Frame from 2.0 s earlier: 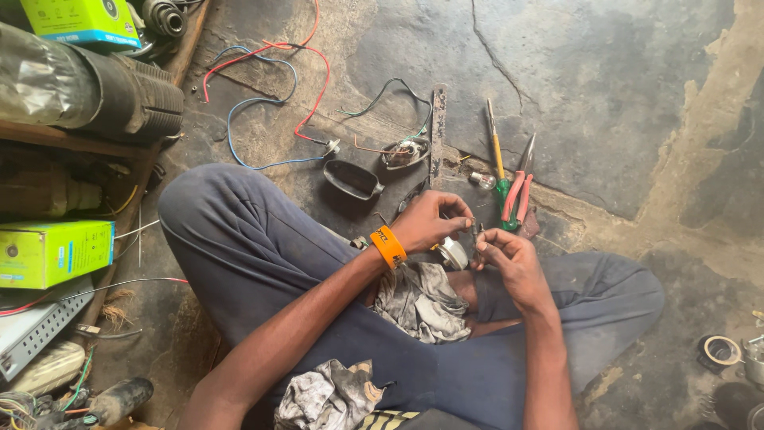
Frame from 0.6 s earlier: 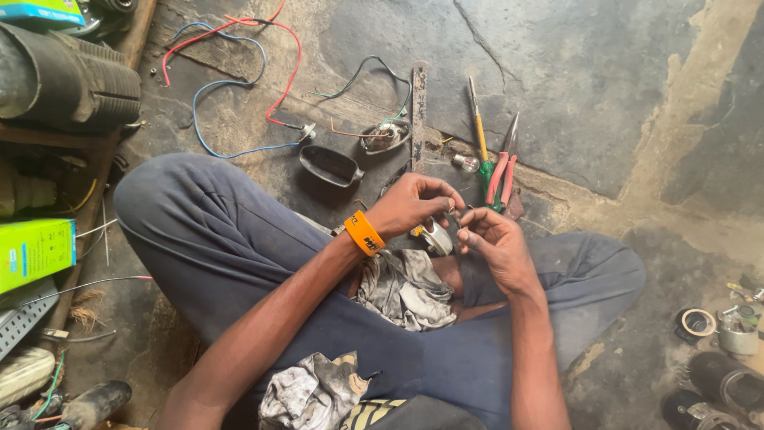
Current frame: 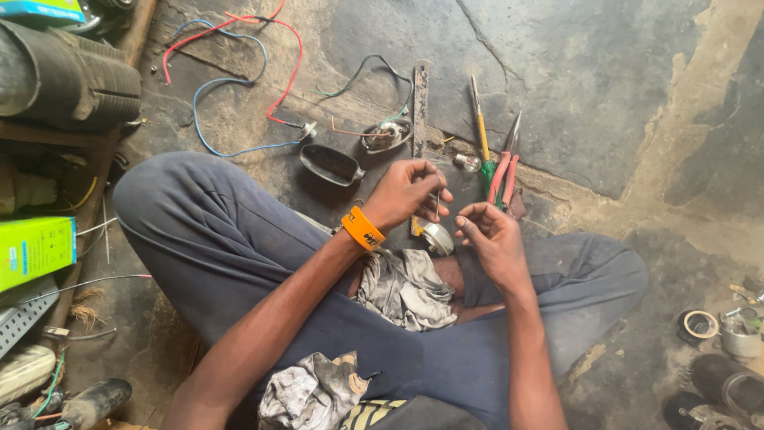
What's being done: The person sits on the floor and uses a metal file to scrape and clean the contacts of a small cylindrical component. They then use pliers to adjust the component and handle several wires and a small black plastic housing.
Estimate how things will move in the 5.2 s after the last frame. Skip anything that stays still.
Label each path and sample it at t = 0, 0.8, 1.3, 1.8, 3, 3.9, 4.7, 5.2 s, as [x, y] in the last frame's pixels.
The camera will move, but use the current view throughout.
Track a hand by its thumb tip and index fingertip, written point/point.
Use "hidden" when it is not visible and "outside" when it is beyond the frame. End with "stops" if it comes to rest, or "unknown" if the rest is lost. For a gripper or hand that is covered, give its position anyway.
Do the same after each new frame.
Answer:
flat metal file with yellow end: [419, 134] [433, 132] [480, 134] [451, 165] [448, 161] [445, 163] [440, 159] [466, 155]
small metal ring contact piece: [438, 198] [443, 182] [435, 180] [444, 195] [447, 205] [446, 204] [447, 193] [454, 194]
left hand: [441, 178]/[443, 184] [440, 181]/[445, 186] [439, 178]/[437, 186] [445, 195]/[441, 201] [445, 204]/[435, 209] [446, 200]/[443, 205] [444, 180]/[440, 191] [450, 191]/[450, 192]
right hand: [458, 221]/[458, 216] [433, 191]/[438, 187] [492, 182]/[478, 172] [454, 204]/[454, 199] [453, 202]/[457, 190] [454, 202]/[458, 188] [449, 201]/[456, 188] [458, 202]/[472, 189]

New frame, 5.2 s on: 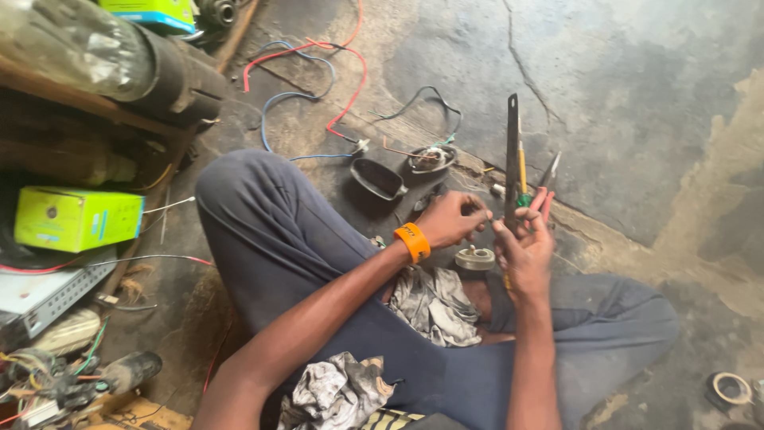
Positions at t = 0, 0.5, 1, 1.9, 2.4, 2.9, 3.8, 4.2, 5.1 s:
flat metal file with yellow end: [512, 182] [499, 189] [488, 196] [483, 199] [486, 199] [489, 197] [487, 199] [487, 199] [494, 200]
left hand: [489, 215]/[487, 216] [483, 231]/[479, 239] [475, 214]/[473, 223] [480, 222]/[475, 227] [476, 228]/[471, 234] [480, 231]/[472, 233] [484, 227]/[477, 228] [483, 226]/[478, 226] [482, 236]/[476, 236]
right hand: [496, 226]/[510, 216] [494, 230]/[502, 214] [493, 227]/[495, 213] [485, 226]/[492, 203] [488, 227]/[495, 206] [489, 226]/[496, 205] [491, 230]/[495, 209] [489, 229]/[495, 207] [494, 224]/[501, 205]

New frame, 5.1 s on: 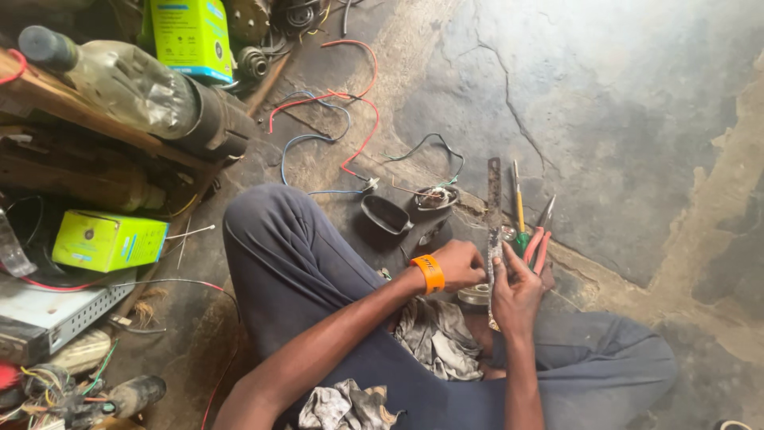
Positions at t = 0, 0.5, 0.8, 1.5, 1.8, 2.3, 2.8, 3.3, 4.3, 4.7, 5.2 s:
flat metal file with yellow end: [494, 236] [496, 236] [497, 238] [494, 238] [493, 237] [494, 236] [493, 240] [488, 239] [514, 240] [521, 231] [520, 236]
small metal ring contact piece: hidden hidden hidden hidden hidden hidden hidden hidden [498, 257] [499, 273] [490, 250]
left hand: [484, 271]/[477, 270] [485, 268]/[478, 270] [483, 262]/[477, 259] [486, 266]/[479, 268] [486, 266]/[479, 271] [487, 264]/[480, 266] [482, 270]/[476, 270] [485, 262]/[476, 267] [490, 259]/[484, 270] [491, 267]/[489, 266] [485, 244]/[486, 252]
right hand: [495, 259]/[501, 242] [498, 261]/[507, 241] [500, 259]/[509, 241] [497, 257]/[507, 239] [495, 258]/[501, 240] [496, 258]/[504, 241] [498, 258]/[506, 241] [491, 262]/[496, 244] [514, 264]/[525, 238] [513, 256]/[527, 234] [521, 253]/[521, 242]

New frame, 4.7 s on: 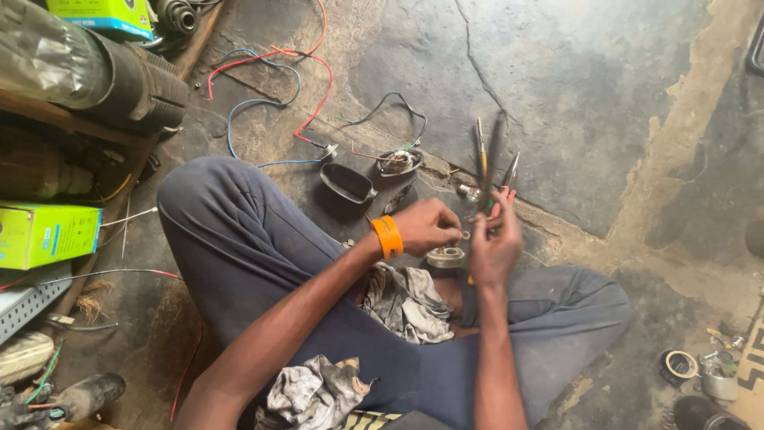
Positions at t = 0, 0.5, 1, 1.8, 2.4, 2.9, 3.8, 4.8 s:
flat metal file with yellow end: [486, 191] [485, 196] [470, 195] [464, 198] [454, 203] [458, 201] stops
small metal ring contact piece: [466, 235] [456, 213] [459, 218] [447, 212] [456, 219] [459, 220] stops
left hand: [457, 230]/[456, 229] [451, 207]/[452, 215] [449, 216]/[450, 212] [446, 208]/[446, 212] [452, 217]/[441, 220] [455, 218]/[441, 219] [454, 215]/[443, 212] [458, 216]/[450, 213]
right hand: [479, 217]/[492, 193] [487, 214]/[486, 202] [475, 216]/[473, 205] [469, 215]/[468, 207] [456, 221]/[466, 192] [457, 217]/[467, 191] [462, 224]/[469, 194] [466, 229]/[474, 200]

